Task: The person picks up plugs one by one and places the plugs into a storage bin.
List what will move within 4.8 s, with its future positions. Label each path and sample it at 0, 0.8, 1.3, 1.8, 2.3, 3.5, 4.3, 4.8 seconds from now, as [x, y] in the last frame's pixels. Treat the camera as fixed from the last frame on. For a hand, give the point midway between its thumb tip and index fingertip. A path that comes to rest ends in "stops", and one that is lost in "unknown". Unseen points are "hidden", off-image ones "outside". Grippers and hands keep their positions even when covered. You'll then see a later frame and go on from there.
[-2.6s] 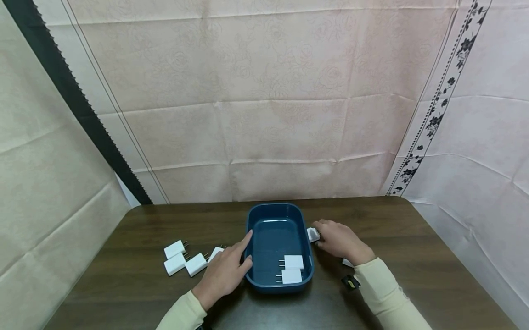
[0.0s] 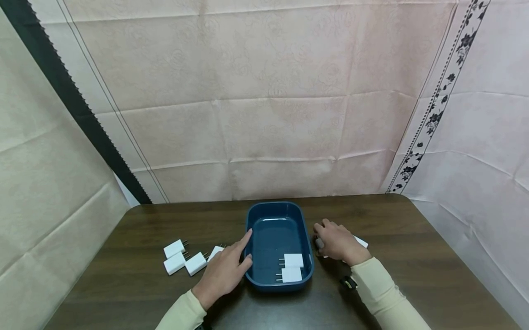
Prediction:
white plug adapter: [319, 243] [321, 244] [321, 244] [320, 234] [318, 232] [308, 230] [299, 233] [297, 235]
right hand: [315, 244] [318, 244] [318, 244] [315, 234] [313, 231] [302, 228] [293, 233] [290, 235]

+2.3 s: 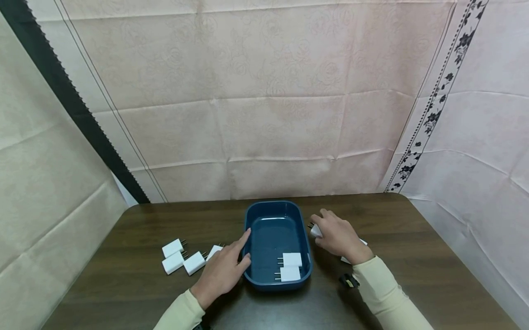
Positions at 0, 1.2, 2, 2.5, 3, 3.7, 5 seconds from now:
white plug adapter: [317, 231] [306, 229] [298, 233] [295, 235] [293, 237] [293, 242] [292, 245]
right hand: [311, 230] [300, 227] [292, 232] [289, 234] [287, 237] [287, 243] [287, 248]

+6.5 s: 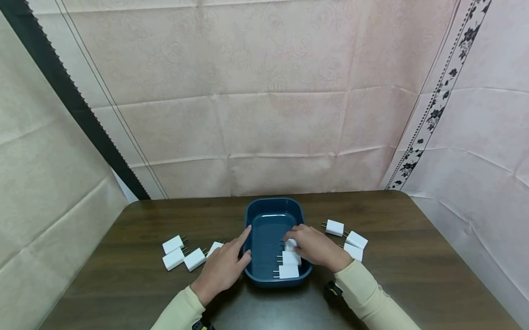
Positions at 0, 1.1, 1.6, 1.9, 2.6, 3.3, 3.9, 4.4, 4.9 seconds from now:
right hand: [287, 246] [287, 248] [288, 249] [288, 248] [293, 228] [311, 221] [319, 224] [329, 230] [330, 231]

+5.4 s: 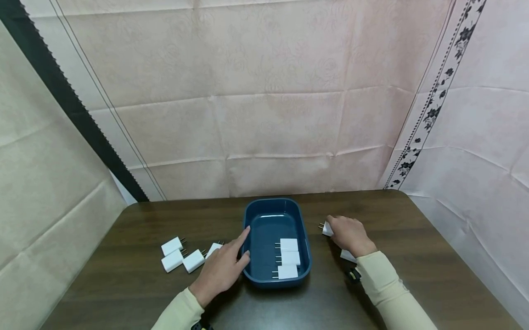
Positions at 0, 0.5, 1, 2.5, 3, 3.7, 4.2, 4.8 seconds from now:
white plug adapter: [328, 229] [325, 226] [323, 221] [312, 214] [304, 216] [294, 224] [293, 229] [293, 230]
right hand: [329, 232] [326, 227] [323, 222] [311, 214] [302, 215] [291, 224] [290, 228] [289, 231]

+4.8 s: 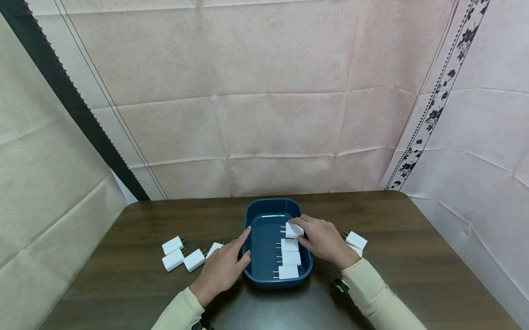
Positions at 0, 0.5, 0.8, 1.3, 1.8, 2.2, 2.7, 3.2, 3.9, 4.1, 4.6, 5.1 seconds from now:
right hand: [290, 231] [289, 232] [289, 232] [290, 231] [290, 231] [289, 231] [287, 233] [288, 236] [290, 234] [290, 233] [291, 226] [298, 219]

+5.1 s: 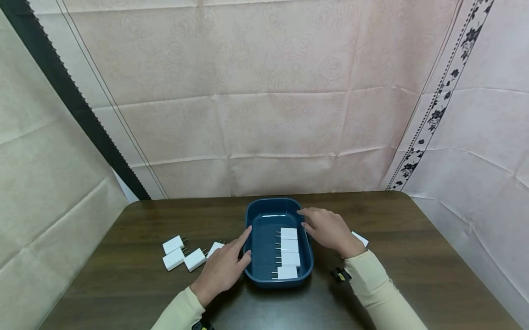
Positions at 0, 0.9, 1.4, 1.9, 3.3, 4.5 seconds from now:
white plug adapter: [361, 239] hidden hidden hidden [353, 238] [343, 230]
right hand: [298, 219] [320, 222] [331, 230] [342, 235] [351, 240] [339, 229]

